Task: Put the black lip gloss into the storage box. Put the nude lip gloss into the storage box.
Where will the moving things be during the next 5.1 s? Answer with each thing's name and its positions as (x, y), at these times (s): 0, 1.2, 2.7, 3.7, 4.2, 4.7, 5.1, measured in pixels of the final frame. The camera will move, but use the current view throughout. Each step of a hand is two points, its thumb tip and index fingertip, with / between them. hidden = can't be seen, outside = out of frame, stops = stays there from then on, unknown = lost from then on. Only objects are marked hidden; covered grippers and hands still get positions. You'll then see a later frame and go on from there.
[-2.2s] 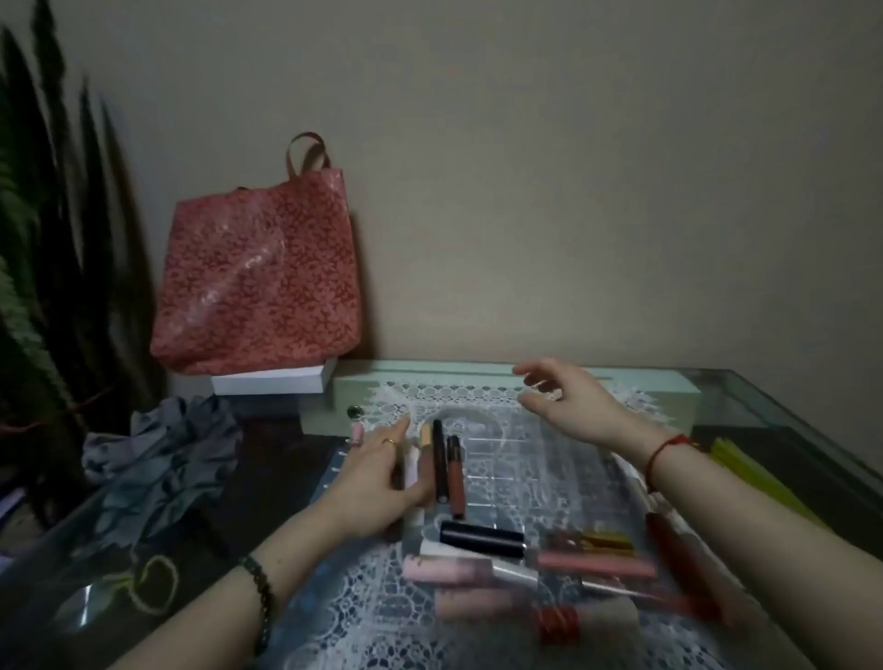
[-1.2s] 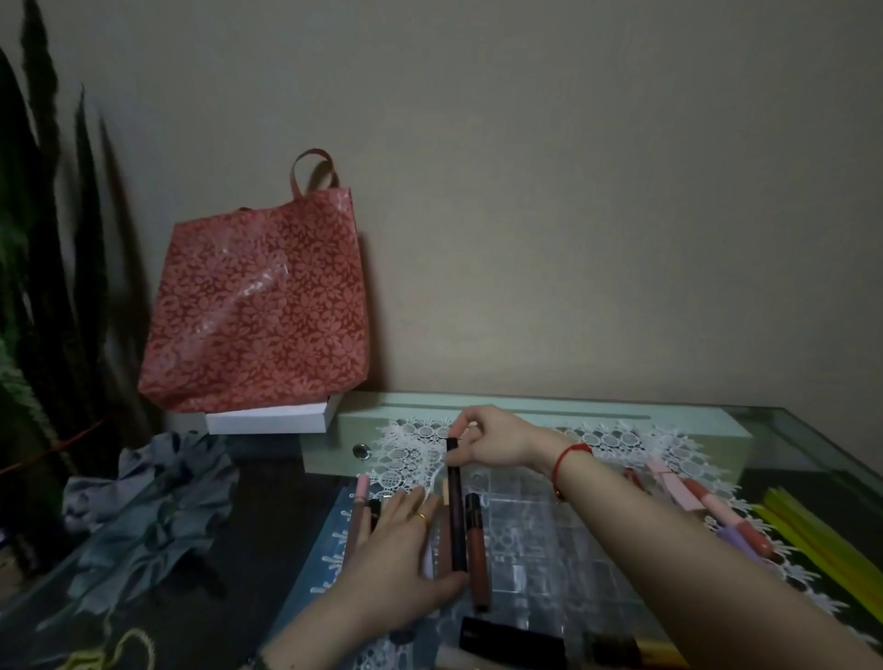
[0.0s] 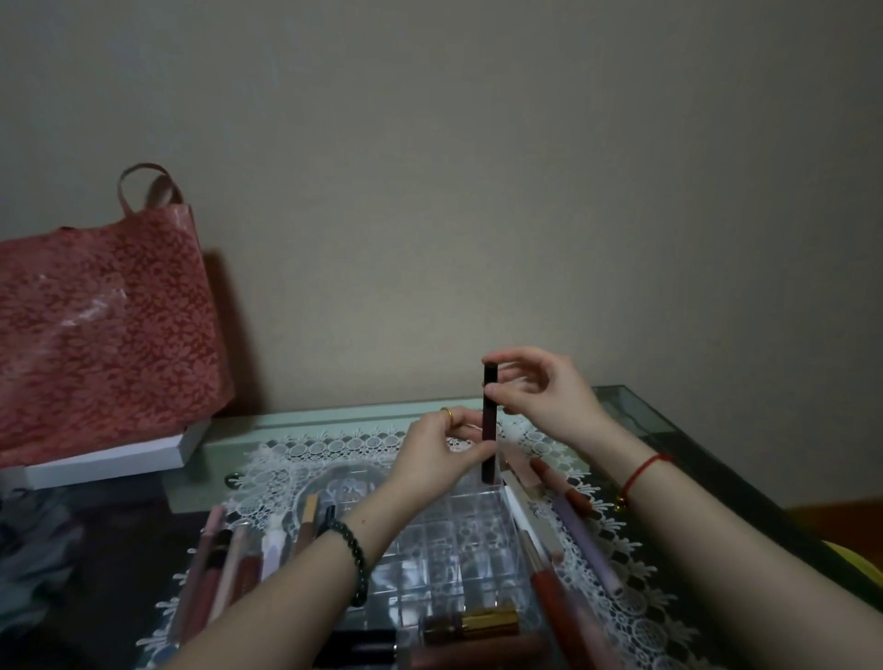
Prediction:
black lip gloss: (490, 421) (484, 445) stops
nude lip gloss with gold cap: (306, 524) (306, 524) (306, 524) (295, 543) (308, 507) (399, 420) (455, 414)
left hand: (501, 445)/(497, 429) (487, 463)/(483, 437) (274, 615)/(229, 500) (300, 623)/(281, 508) (323, 531)/(325, 515) (412, 446)/(404, 431) (464, 438)/(459, 429)
right hand: (485, 389)/(481, 363) (486, 422)/(481, 390) (299, 478)/(292, 460) (282, 488)/(292, 468) (295, 458)/(293, 429) (402, 368)/(390, 343) (454, 367)/(447, 346)

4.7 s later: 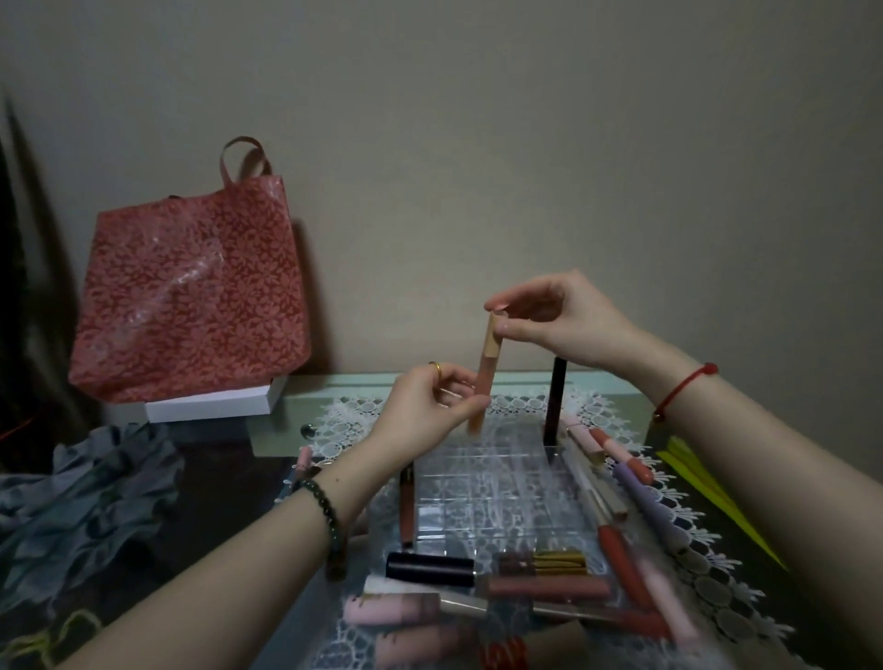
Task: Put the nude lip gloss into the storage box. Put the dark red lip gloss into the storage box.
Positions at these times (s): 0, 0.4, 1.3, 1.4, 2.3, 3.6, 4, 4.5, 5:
nude lip gloss with gold cap: (484, 374) (534, 374) (532, 409) stops
dark red lip gloss with clear cap: (338, 518) (338, 518) (338, 518) (338, 518) (338, 518) (338, 518) (334, 512) (358, 449) (469, 368)
left hand: (491, 401)/(485, 387) (538, 398)/(534, 389) (538, 429)/(534, 422) (535, 428)/(533, 420) (438, 443)/(436, 412) (351, 579)/(318, 465) (353, 580)/(316, 462) (386, 525)/(377, 437) (478, 416)/(470, 401)
right hand: (490, 327)/(481, 303) (535, 330)/(527, 310) (528, 369)/(520, 353) (528, 369)/(519, 352) (496, 386)/(483, 348) (335, 463)/(336, 450) (324, 461)/(331, 452) (356, 407)/(352, 384) (462, 329)/(460, 315)

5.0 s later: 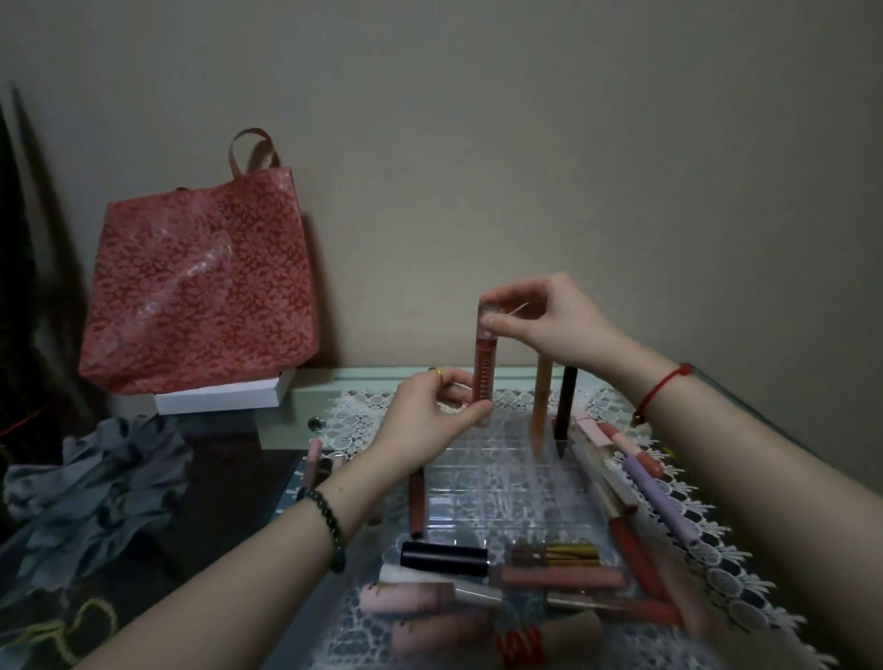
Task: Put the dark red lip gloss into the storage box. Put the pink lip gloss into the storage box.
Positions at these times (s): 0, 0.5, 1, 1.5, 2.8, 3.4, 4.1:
dark red lip gloss with clear cap: (484, 359) (524, 367) (521, 395) (521, 401) stops
pink lip gloss with gold ornament: (312, 464) (312, 464) (312, 464) (312, 464) (312, 464) (311, 494) (305, 457)
left hand: (491, 408)/(484, 393) (525, 407)/(521, 388) (526, 424)/(522, 415) (523, 421)/(518, 401) (303, 445)/(290, 412) (308, 535)/(291, 466) (315, 521)/(312, 456)
right hand: (477, 321)/(475, 306) (520, 336)/(516, 319) (514, 364)/(505, 345) (515, 371)/(506, 346) (351, 413)/(347, 393) (302, 451)/(316, 443) (308, 418)/(313, 393)

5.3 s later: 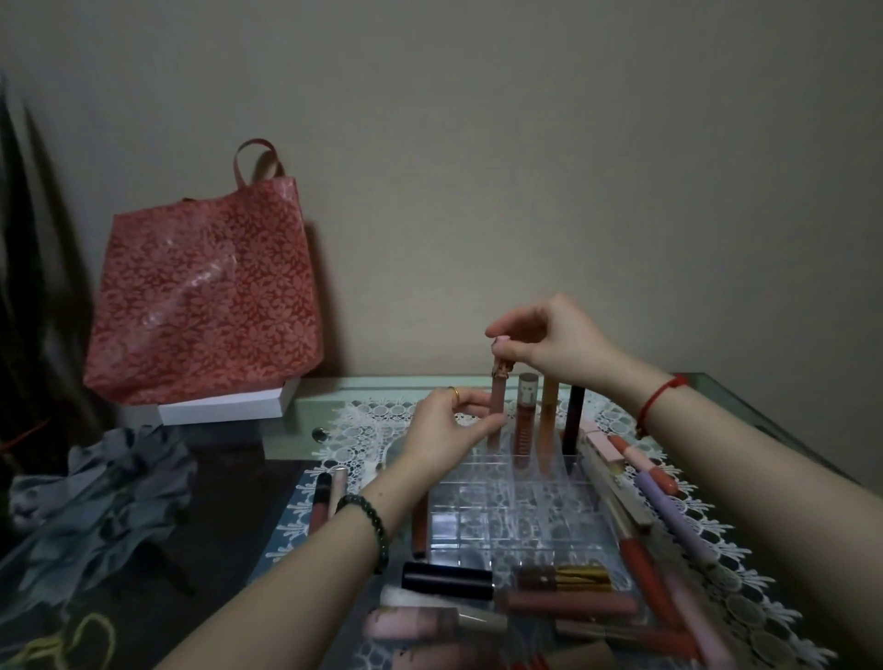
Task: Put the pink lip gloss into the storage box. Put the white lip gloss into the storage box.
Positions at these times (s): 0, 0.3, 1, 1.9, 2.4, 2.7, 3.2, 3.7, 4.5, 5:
pink lip gloss with gold ornament: (498, 392) (498, 409) stops
white lip gloss with figurine cap: (366, 513) (366, 513) (366, 513) (366, 513) (366, 513) (366, 513) (368, 483) (401, 413) (473, 400) (474, 426)
left hand: (508, 417)/(503, 408) (507, 437)/(504, 423) (504, 441)/(501, 417) (346, 441)/(329, 401) (372, 552)/(322, 455) (382, 549)/(331, 459) (390, 532)/(351, 452) (420, 443)/(415, 437) (484, 419)/(474, 404) (483, 435)/(470, 421)
right hand: (488, 344)/(482, 336) (487, 365)/(485, 357) (485, 380)/(479, 365) (385, 413)/(375, 388) (360, 463)/(365, 435) (348, 472)/(376, 467) (344, 450)/(340, 425) (396, 376)/(391, 352) (469, 362)/(469, 351) (473, 389)/(464, 379)

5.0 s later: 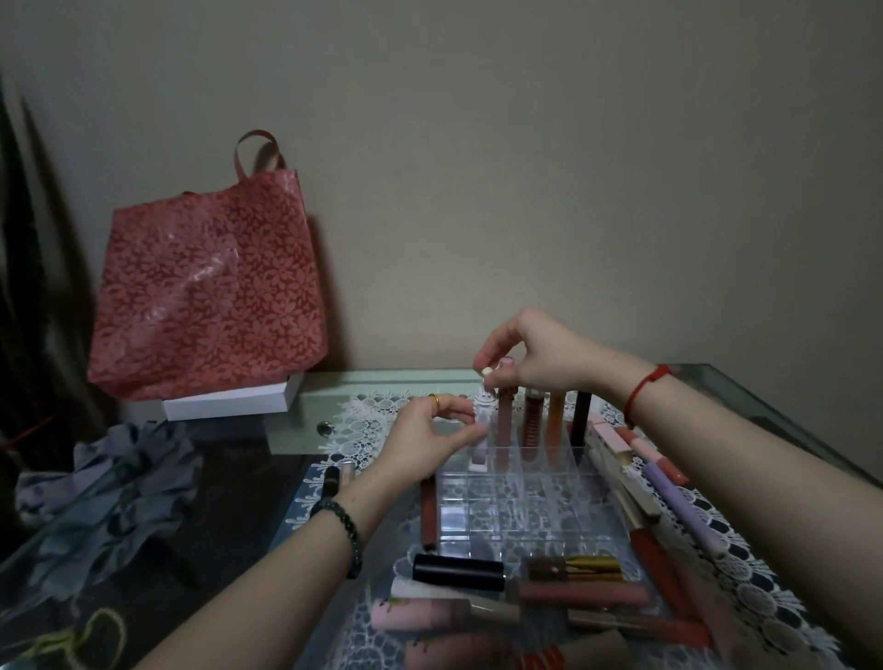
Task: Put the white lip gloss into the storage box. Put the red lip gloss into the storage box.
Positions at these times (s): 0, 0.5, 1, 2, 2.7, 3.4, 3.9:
black lip gloss: (579, 410) (579, 410) (608, 417) (588, 410) stops
left hand: (490, 427)/(478, 414) (477, 425)/(466, 394) (442, 446)/(429, 413) (440, 450)/(441, 424) (440, 450)/(444, 427) stops
right hand: (481, 381)/(472, 371) (496, 351)/(483, 334) (625, 364)/(620, 354) (575, 372)/(568, 339) (587, 361)/(589, 330) (601, 472)/(602, 449) (587, 466)/(591, 434)

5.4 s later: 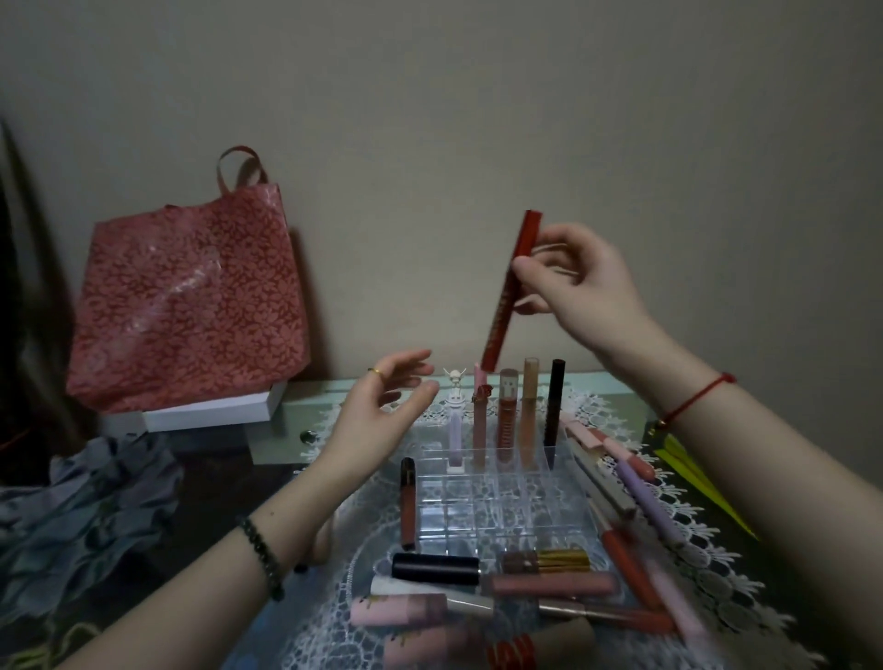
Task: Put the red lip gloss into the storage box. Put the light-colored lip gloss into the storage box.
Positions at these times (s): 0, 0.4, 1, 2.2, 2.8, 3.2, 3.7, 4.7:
slim red lip gloss: (510, 292) (416, 334) (414, 399) (395, 415) stops
pale cream-pink lip gloss: (322, 541) (322, 541) (322, 541) (322, 541) (322, 541) (307, 510) (338, 438) (416, 439)
left hand: (435, 383)/(434, 353) (436, 391)/(437, 376) (443, 420)/(440, 410) (332, 436)/(324, 410) (342, 490)/(341, 452) (341, 478)/(342, 438) (377, 414)/(362, 356) (437, 443)/(433, 420)
right hand: (512, 263)/(519, 245) (429, 304)/(425, 274) (420, 360)/(415, 346) (417, 377)/(405, 357) (312, 564)/(326, 497) (307, 550)/(341, 520) (364, 461)/(365, 434) (421, 452)/(425, 435)

